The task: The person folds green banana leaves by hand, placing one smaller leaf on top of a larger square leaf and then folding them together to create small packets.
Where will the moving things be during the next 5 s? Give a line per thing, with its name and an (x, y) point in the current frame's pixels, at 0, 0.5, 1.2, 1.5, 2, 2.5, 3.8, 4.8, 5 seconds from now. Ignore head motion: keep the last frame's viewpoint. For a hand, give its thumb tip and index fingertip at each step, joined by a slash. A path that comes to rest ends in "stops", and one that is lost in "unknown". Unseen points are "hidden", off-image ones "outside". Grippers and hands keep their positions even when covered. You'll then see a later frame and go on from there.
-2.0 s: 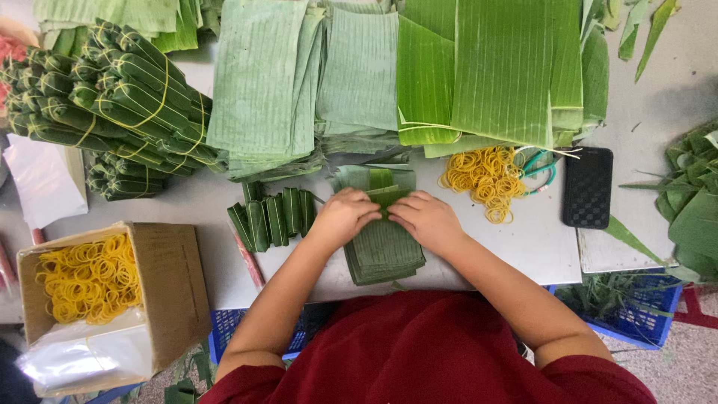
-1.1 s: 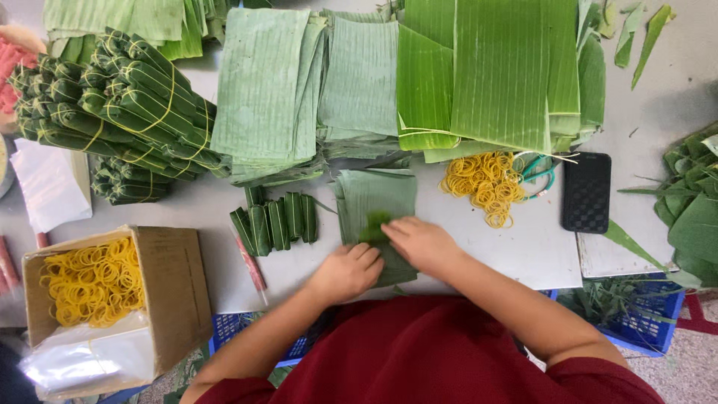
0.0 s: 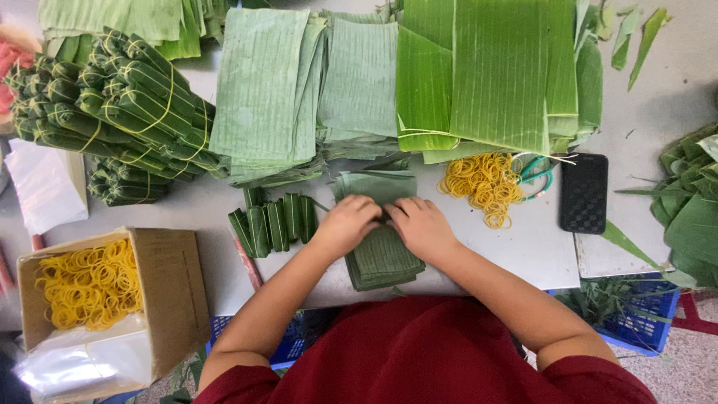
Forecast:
folded banana leaf packet: (380, 211) (380, 195) (374, 199) (394, 224) (391, 224) (401, 265) (411, 251) stops
left hand: (377, 225)/(377, 213) (375, 207)/(372, 194) (388, 209)/(384, 188) (402, 233)/(397, 191) (399, 238)/(392, 203) (400, 249)/(422, 264) (412, 283)/(391, 218) (413, 283)/(397, 217) (414, 283)/(400, 216)
right hand: (391, 223)/(388, 205) (395, 208)/(386, 190) (390, 227)/(388, 192) (398, 263)/(389, 220) (399, 252)/(395, 225) (391, 261)/(395, 247) (557, 209)/(586, 198) (507, 173)/(509, 170) (509, 174)/(512, 170)

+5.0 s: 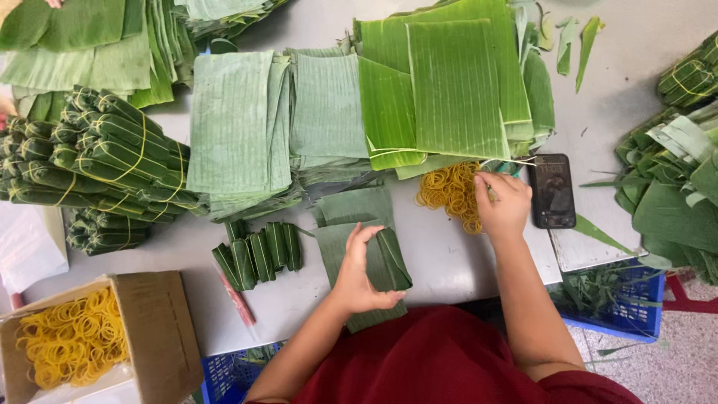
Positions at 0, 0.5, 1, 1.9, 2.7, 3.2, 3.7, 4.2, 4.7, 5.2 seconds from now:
folded banana leaf packet: (393, 259) (375, 250) (361, 237) (370, 245) (216, 257) (214, 263) stops
bright green banana leaf sheet: (457, 90) (457, 90) (457, 90) (457, 90) (456, 75) (325, 171) (165, 204) (265, 189) (303, 198) (349, 282)
yellow rubber band: (485, 187) (390, 243) (362, 239) (369, 244) hidden hidden hidden hidden hidden hidden
left hand: (399, 293)/(378, 229) (370, 284)/(376, 220) (365, 268)/(355, 209) (388, 274)/(355, 212) (265, 281)/(242, 242) (332, 209)/(340, 195) (257, 214)/(275, 212) (310, 212)/(327, 209) (326, 243)/(318, 220) (352, 238)/(360, 233)
right hand: (477, 178)/(479, 174) (398, 228)/(396, 229) (371, 276)/(381, 273) (389, 271)/(372, 241) (458, 142)/(460, 128) (379, 262)/(379, 239) (484, 179)/(480, 168) (377, 271)/(397, 273) (494, 196)/(479, 185) (356, 279)/(348, 257)

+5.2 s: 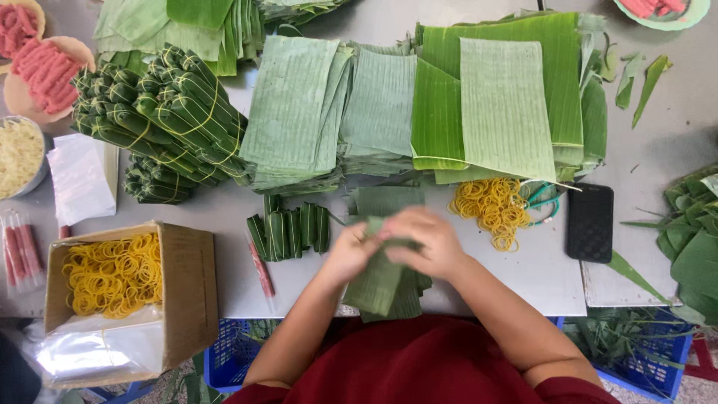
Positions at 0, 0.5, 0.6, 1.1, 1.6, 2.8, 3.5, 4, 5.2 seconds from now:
folded banana leaf packet: (398, 297) (386, 273) (384, 261) (385, 245) (385, 245) (385, 245) (385, 245) (388, 241) (395, 233)
bright green banana leaf sheet: (379, 269) (390, 247) (424, 207) (394, 222) (392, 219) (397, 212) (391, 203) (395, 209) (393, 216)
pink meat stick in plastic wrap: (261, 270) (261, 270) (261, 270) (253, 253) (244, 235) (393, 241) (383, 234) (376, 228) hidden
left hand: (387, 230)/(395, 227) (371, 280)/(352, 253) (361, 276)/(342, 238) (297, 242)/(294, 241) (254, 253)/(241, 242) (388, 247)/(390, 236) (393, 247)/(392, 240) (396, 284)/(395, 268) (398, 238)/(394, 231)
right hand: (389, 265)/(384, 243) (419, 238)/(414, 234) (450, 219)/(447, 211) (404, 259)/(387, 242) (381, 261)/(378, 238) (405, 253)/(403, 240) (411, 232)/(399, 215) (408, 242)/(404, 232) (412, 243)/(408, 235)

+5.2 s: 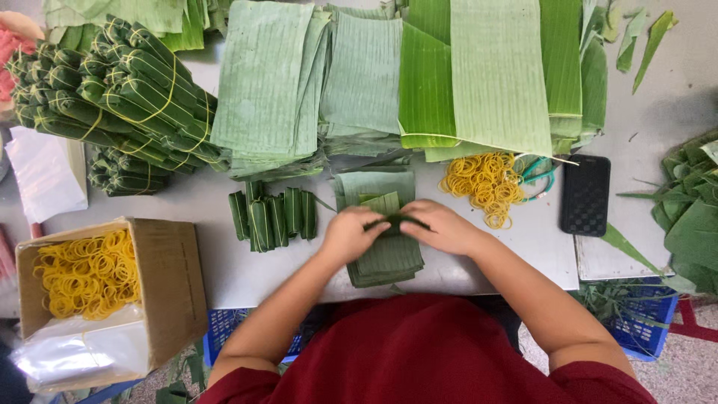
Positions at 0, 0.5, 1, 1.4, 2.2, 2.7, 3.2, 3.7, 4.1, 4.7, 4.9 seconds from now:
folded banana leaf packet: (385, 221) (379, 215) (381, 207) (378, 201) (374, 188) (392, 214) (398, 236) (406, 266) (408, 269) (421, 269) (423, 264)
left hand: (388, 225)/(384, 217) (384, 236)/(382, 223) (379, 221)/(372, 211) (377, 212)/(371, 207) (371, 201)/(362, 177) (390, 211)/(395, 196) (397, 268)/(388, 203) (385, 262)/(418, 241) (389, 269)/(400, 230) (415, 292)/(409, 229) (432, 289)/(417, 225)
right hand: (402, 230)/(398, 221) (393, 234)/(391, 215) (392, 226)/(385, 209) (385, 223)/(381, 207) (384, 201)/(381, 172) (391, 255)/(382, 212) (401, 262)/(392, 223) (393, 275)/(390, 264) (393, 281)/(388, 260) (415, 226)/(412, 236) (423, 223)/(414, 228)

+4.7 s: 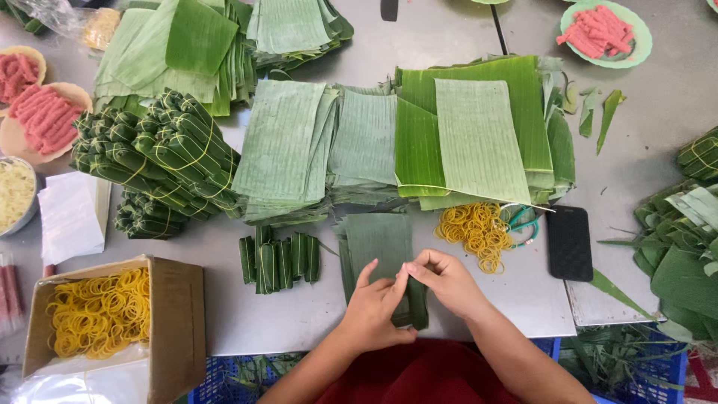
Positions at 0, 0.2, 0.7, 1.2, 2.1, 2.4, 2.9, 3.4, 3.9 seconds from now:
folded banana leaf packet: (416, 301) (418, 297) (399, 283) (396, 289) (341, 240) (372, 272) (377, 288) (310, 255) hidden
bunch of small green leaf packets: (282, 260) (282, 260) (282, 260) (282, 260) (282, 260) (282, 260) (282, 260) (276, 257) (306, 249)
yellow rubber band: hidden hidden hidden (413, 254) (373, 269) (379, 275) (380, 295) hidden hidden
left hand: (412, 329)/(405, 266) (428, 324)/(412, 262) (405, 313)/(389, 251) (403, 325)/(393, 253) (356, 255)/(344, 225) (398, 282)/(352, 244) (384, 325)/(381, 250) (273, 282)/(219, 237) (317, 264)/(266, 227)
right hand: (410, 264)/(408, 274) (417, 262)/(410, 268) (501, 227)/(504, 225) (423, 250)/(423, 256) (409, 311)/(396, 296) (398, 265)/(390, 234) (392, 267)/(377, 263) (316, 251)/(318, 234) (320, 282)/(322, 216)

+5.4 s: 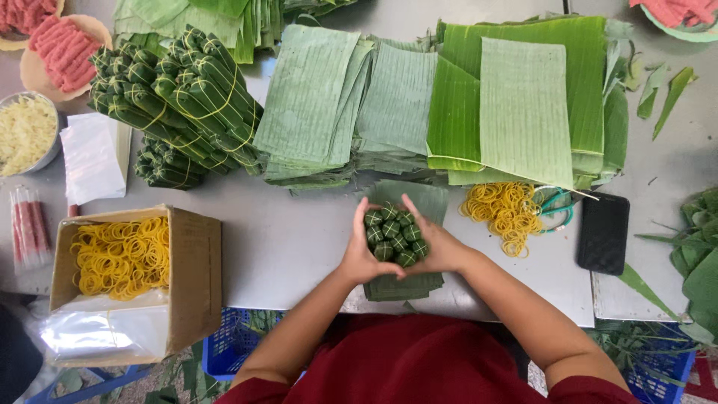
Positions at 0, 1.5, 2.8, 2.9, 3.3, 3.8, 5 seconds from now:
bunch of small green leaf packets: (394, 235) (284, 343) (277, 327) (281, 332) (276, 339) (263, 342) (159, 272)
yellow rubber band: hidden (545, 207) (291, 336) (318, 349) (290, 338) (289, 349) hidden
left hand: (403, 279)/(365, 197) (324, 340)/(253, 333) (319, 333)/(256, 316) (321, 332)/(256, 319) (317, 332)/(256, 328) (316, 331)/(249, 332) (195, 279)/(151, 240)
right hand: (403, 278)/(406, 194) (543, 226)/(548, 223) (319, 330)/(324, 342) (338, 339)/(339, 349) (276, 284)/(275, 283) (321, 315)/(313, 315) (364, 258)/(356, 245)

